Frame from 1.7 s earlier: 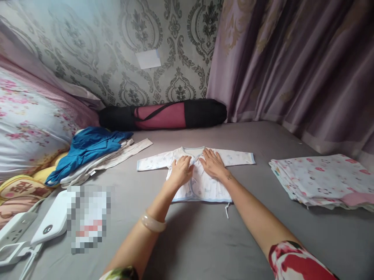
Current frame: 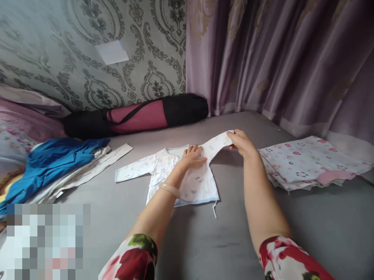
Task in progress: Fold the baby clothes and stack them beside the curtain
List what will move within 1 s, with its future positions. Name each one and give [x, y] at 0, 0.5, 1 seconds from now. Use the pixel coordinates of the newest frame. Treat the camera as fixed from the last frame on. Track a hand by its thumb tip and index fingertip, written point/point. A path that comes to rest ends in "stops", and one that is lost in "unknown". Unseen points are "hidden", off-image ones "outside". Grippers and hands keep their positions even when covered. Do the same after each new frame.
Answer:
left hand: [206, 159]/[203, 149] [204, 159]/[201, 148] [176, 155]/[177, 153]
right hand: [226, 134]/[225, 136] [209, 134]/[208, 136] [198, 139]/[198, 139]

